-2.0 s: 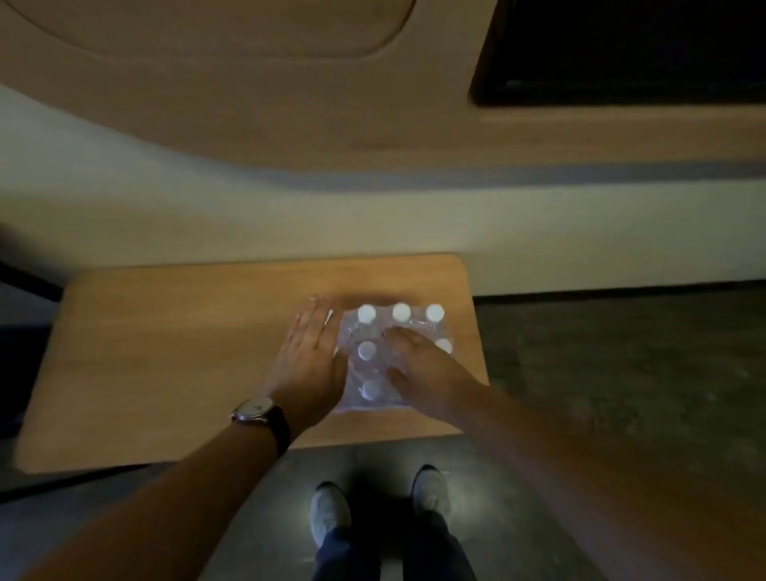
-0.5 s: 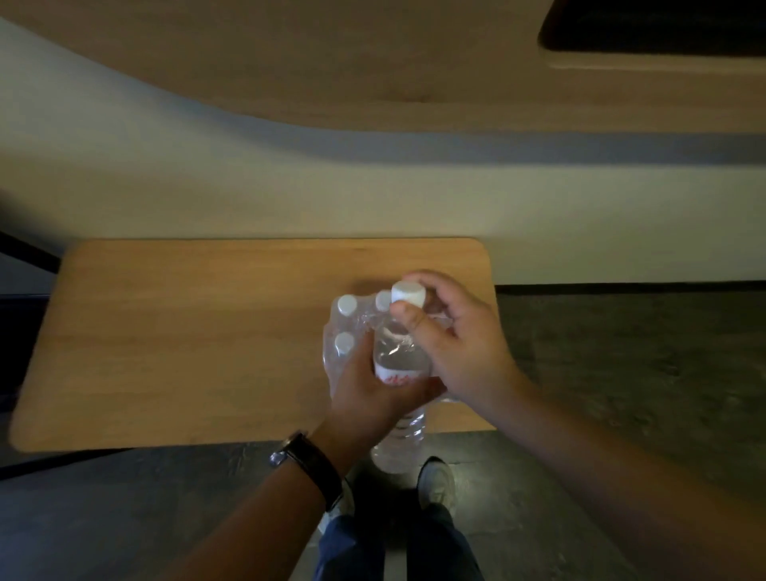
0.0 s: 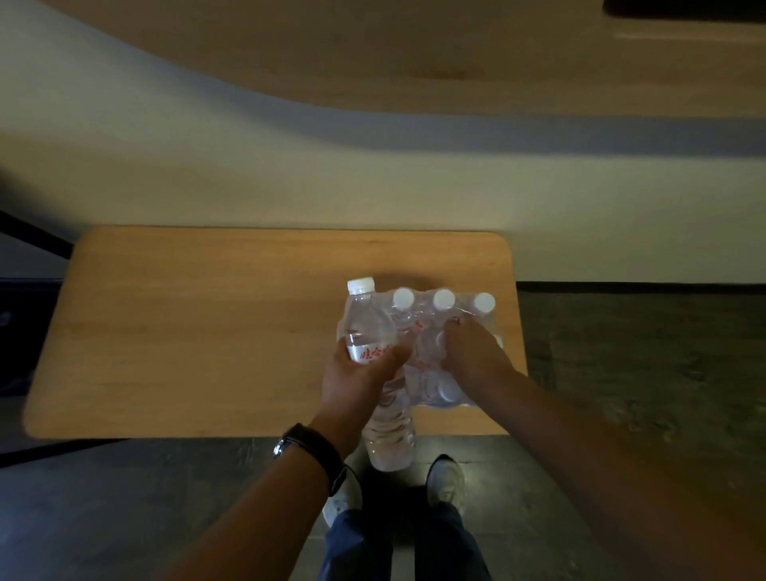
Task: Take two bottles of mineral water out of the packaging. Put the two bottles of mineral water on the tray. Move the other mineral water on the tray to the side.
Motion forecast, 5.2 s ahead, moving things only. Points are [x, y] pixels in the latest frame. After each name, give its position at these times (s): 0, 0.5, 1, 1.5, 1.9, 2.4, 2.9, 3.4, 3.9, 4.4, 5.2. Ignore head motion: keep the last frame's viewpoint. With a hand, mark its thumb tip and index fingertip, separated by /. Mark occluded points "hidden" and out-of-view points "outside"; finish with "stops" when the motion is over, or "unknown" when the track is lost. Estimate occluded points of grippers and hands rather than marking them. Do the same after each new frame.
red-label water bottle: [378, 374] [378, 370] [340, 397] outside hidden hidden hidden hidden outside outside outside
red-label water bottle: hidden [436, 336] [463, 324] outside hidden hidden hidden hidden outside outside outside
left hand: [409, 352]/[392, 337] [409, 347]/[391, 340] [361, 371]/[343, 364] outside unknown
right hand: [442, 349]/[445, 329] [436, 334]/[438, 305] [501, 189]/[492, 229] unknown

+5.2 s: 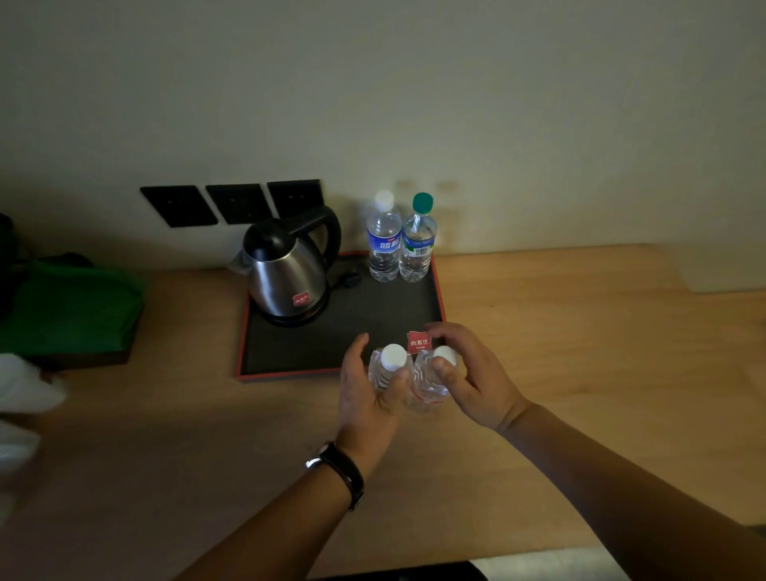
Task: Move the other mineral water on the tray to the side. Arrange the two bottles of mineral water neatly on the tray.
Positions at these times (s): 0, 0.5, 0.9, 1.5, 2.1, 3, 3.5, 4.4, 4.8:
red-label water bottle: [389, 373] [388, 379] [388, 379] hidden hidden [389, 377] [390, 302] [387, 241] [384, 243]
red-label water bottle: [433, 376] [435, 382] [435, 382] hidden hidden [433, 377] [434, 300] [420, 241] [420, 240]
blue-label water bottle with white cap: [384, 240] [384, 240] [391, 241] [596, 302] [660, 357] [660, 357] [660, 357] hidden hidden
water bottle with green cap: [418, 241] [418, 241] [421, 244] [643, 317] [708, 386] [708, 386] [708, 386] hidden hidden
left hand: [411, 365]/[364, 336] [383, 215]/[367, 185] [403, 215]/[395, 204] [640, 281]/[629, 264] [699, 337]/[688, 305] [406, 387]/[401, 344] [413, 265]/[404, 249] [405, 214]/[389, 204] [401, 225]/[388, 203]
right hand: [434, 350]/[429, 329] [415, 226]/[436, 194] [422, 220]/[428, 208] [665, 297]/[684, 281] [734, 355]/[764, 335] [426, 382]/[428, 340] [430, 272]/[435, 261] [417, 217]/[423, 202] [417, 215]/[421, 199]

